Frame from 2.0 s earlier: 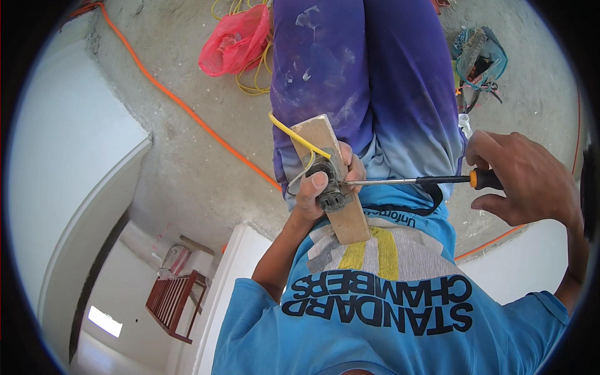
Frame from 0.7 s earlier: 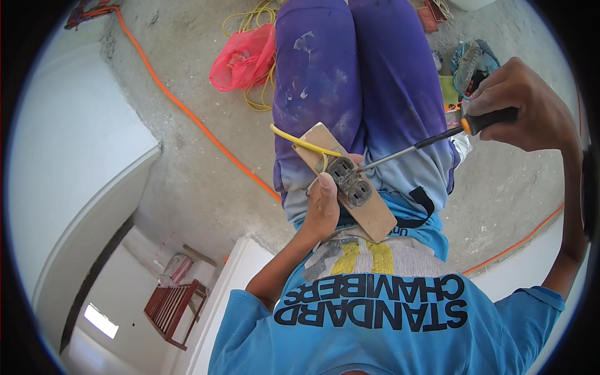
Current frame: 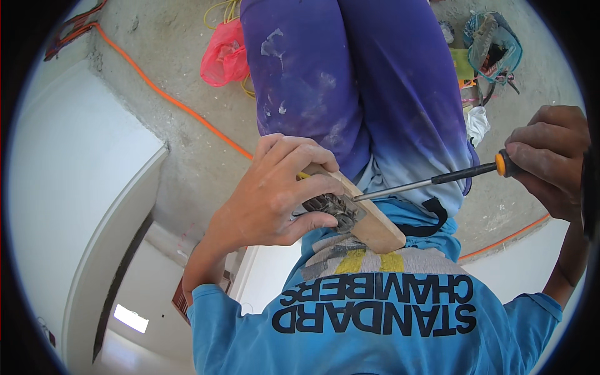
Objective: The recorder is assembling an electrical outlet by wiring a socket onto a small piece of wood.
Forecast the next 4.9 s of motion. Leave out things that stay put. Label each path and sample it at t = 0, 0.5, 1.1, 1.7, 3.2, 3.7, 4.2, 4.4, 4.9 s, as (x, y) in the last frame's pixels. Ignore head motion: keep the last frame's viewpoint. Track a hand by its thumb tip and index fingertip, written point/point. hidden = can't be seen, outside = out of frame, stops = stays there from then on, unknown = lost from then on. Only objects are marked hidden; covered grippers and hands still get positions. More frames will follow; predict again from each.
black and orange screwdriver: (464, 173) (454, 159) (435, 136) (418, 113) (441, 179) (430, 167) (451, 170) (458, 172) (428, 152)
wooden board with socket: (351, 208) (350, 201) (338, 196) (338, 191) (336, 190) (336, 187) (338, 185) (334, 184) (332, 193)
yellow electrical cable: (303, 175) (301, 181) (307, 191) (304, 196) (265, 140) (266, 138) (269, 137) (264, 138) (301, 172)
left hand: (336, 229)/(330, 191) (331, 229)/(326, 202) (336, 227)/(301, 186) (329, 228)/(296, 189) (317, 194)/(295, 191) (320, 193)/(299, 192) (322, 191)/(302, 189) (317, 191)/(304, 185) (289, 161)/(288, 152)

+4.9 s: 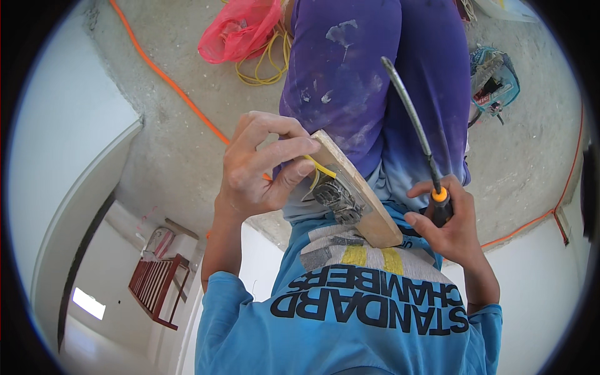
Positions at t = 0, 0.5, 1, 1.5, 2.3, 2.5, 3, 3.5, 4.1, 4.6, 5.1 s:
black and orange screwdriver: (431, 164) (379, 135) (387, 113) (381, 111) (382, 110) (380, 112) (382, 110) (387, 109) (389, 107) (388, 108) (422, 118)
wooden board with socket: (349, 191) (352, 195) (361, 170) (363, 169) (364, 170) (363, 168) (365, 166) (368, 167) (368, 167) (368, 167) (370, 175)
yellow electrical cable: (319, 166) (315, 168) (319, 163) (323, 157) (335, 162) (310, 158) (308, 151) (313, 150) (315, 151) (315, 151) (250, 111)
left hand: (305, 154)/(310, 144) (304, 169)/(308, 159) (310, 171)/(314, 154) (312, 156)/(310, 149) (331, 162)/(325, 151) (338, 157)/(326, 148) (341, 151)/(328, 147) (343, 149)/(327, 149) (342, 150)/(328, 151) (342, 150)/(328, 152) (333, 165)/(331, 154)
right hand: (408, 218)/(424, 196) (383, 210)/(402, 179) (402, 172)/(415, 151) (401, 167)/(414, 147) (401, 167)/(414, 148) (402, 166)/(414, 147) (402, 167)/(414, 148) (404, 166)/(415, 145) (403, 165)/(415, 145) (403, 165)/(415, 146) (428, 177)/(440, 147)

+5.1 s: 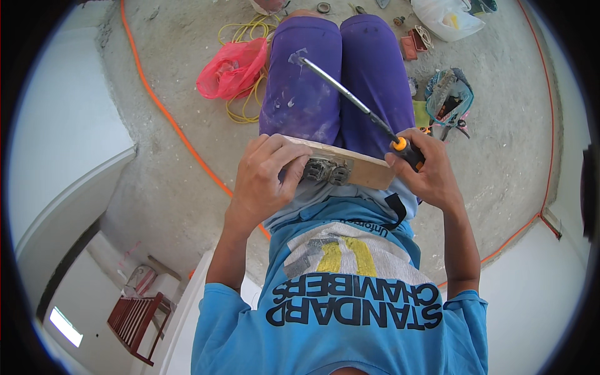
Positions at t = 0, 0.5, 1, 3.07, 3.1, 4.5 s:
black and orange screwdriver: (373, 116) (354, 220) (330, 202) stops
wooden board with socket: (336, 167) (339, 173) (325, 171) (325, 186) (325, 187) (324, 174)
yellow electrical cable: (242, 114) (295, 169) (294, 166) (300, 186) (300, 187) (276, 171)
left hand: (305, 159)/(302, 151) (314, 186)/(311, 152) (315, 187)/(313, 150) (315, 200)/(314, 174) (315, 200)/(314, 174) (296, 182)/(279, 150)
right hand: (387, 164)/(395, 141) (383, 225)/(377, 213) (350, 190)/(341, 173) (345, 193)/(337, 173) (344, 193)/(337, 173) (341, 198)/(340, 159)

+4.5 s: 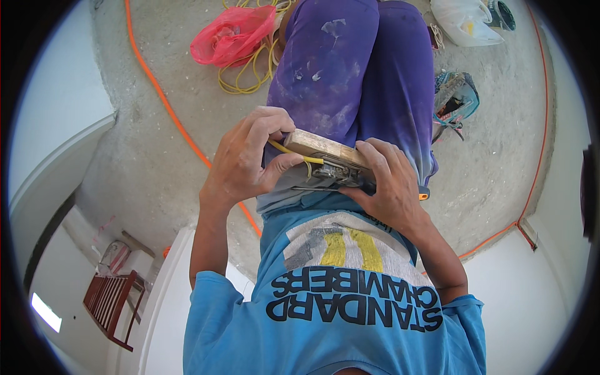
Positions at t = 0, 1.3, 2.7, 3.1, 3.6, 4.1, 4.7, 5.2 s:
yellow electrical cable: (285, 150) (317, 142) (262, 139) (264, 137) stops
left hand: (305, 165)/(292, 126) (299, 138)/(300, 134) (333, 170)/(324, 166) (333, 173)/(323, 168) (337, 178)/(329, 173) (337, 178)/(330, 177) (338, 184)/(327, 183) (338, 187)/(327, 187)
right hand: (348, 186)/(357, 146) (371, 168)/(357, 125) (366, 170)/(358, 129) (367, 156)/(358, 149) (364, 156)/(359, 149) (368, 174)/(367, 161) (364, 170)/(360, 162) (365, 180)/(357, 165)

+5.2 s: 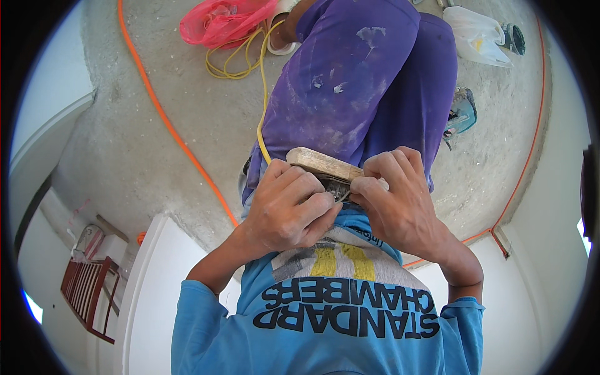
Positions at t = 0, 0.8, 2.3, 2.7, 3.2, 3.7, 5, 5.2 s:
black and orange screwdriver: (374, 212) (374, 212) (461, 177) (461, 164) (459, 155) (460, 143) (458, 145) (463, 146)
wooden board with socket: (336, 173) (355, 173) (361, 176) (361, 174) (361, 174) (359, 173) stops
left hand: (333, 204)/(324, 206) (340, 196)/(342, 189) (343, 187)/(350, 167) (341, 188)/(349, 167) (346, 187)/(348, 169) (343, 187)/(345, 171) (340, 195)/(344, 187) (343, 193)/(345, 185)
right hand: (363, 200)/(357, 185) (349, 240)/(346, 221) (539, 189)/(545, 158) (541, 168)/(542, 140) (540, 151)/(537, 121) (549, 130)/(535, 91) (541, 117)/(539, 67) (527, 111)/(524, 70)

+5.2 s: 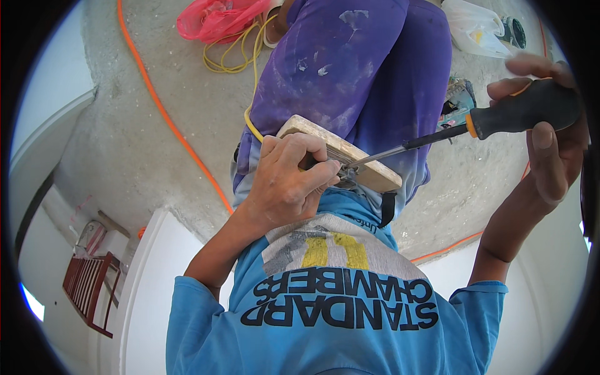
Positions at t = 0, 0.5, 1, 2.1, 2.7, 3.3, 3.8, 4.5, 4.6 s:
black and orange screwdriver: (457, 130) (455, 129) (459, 122) (449, 124) (423, 96) (433, 88) (432, 91) (418, 92) (422, 94)
wooden board with socket: (344, 159) (342, 160) (344, 158) (346, 166) (339, 167) (351, 169) (352, 172) stops
yellow electrical cable: (249, 124) (249, 124) (247, 124) (246, 116) (240, 121) (252, 113) (253, 116) (257, 115) (259, 110)
left hand: (332, 180)/(333, 171) (331, 179)/(333, 169) (330, 178)/(330, 164) (327, 143)/(327, 139) (318, 143)/(323, 139) (336, 145)/(337, 139) (337, 147)/(337, 142) (340, 152)/(343, 147) (340, 152)/(343, 147)
right hand: (522, 87)/(517, 48) (524, 93)/(524, 54) (549, 98)/(527, 50) (534, 127)/(532, 100) (494, 59)/(483, 42) (498, 47)/(483, 33) (494, 48)/(478, 34) (467, 42)/(463, 46) (471, 46)/(464, 48)

